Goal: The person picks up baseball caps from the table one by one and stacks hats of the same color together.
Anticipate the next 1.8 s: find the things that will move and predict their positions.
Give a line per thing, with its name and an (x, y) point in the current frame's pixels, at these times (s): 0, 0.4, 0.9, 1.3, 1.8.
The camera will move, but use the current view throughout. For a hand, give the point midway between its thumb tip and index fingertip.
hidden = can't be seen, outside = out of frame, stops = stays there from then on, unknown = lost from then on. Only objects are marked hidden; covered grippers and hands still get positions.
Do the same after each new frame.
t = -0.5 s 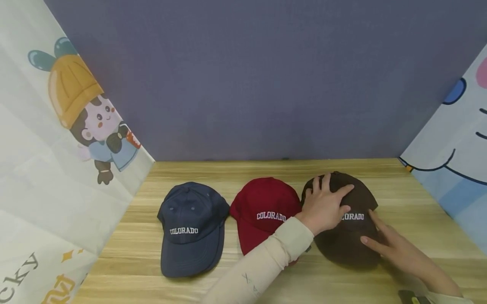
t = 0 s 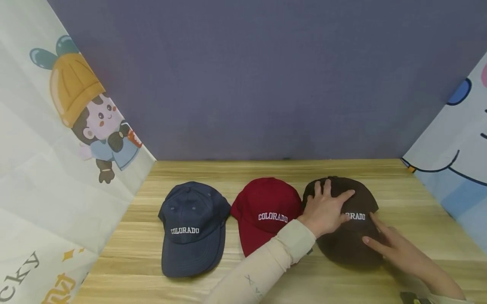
left hand: (358, 204) (357, 204) (357, 204) (355, 204) (287, 177)
right hand: (372, 225) (372, 228) (369, 232) stops

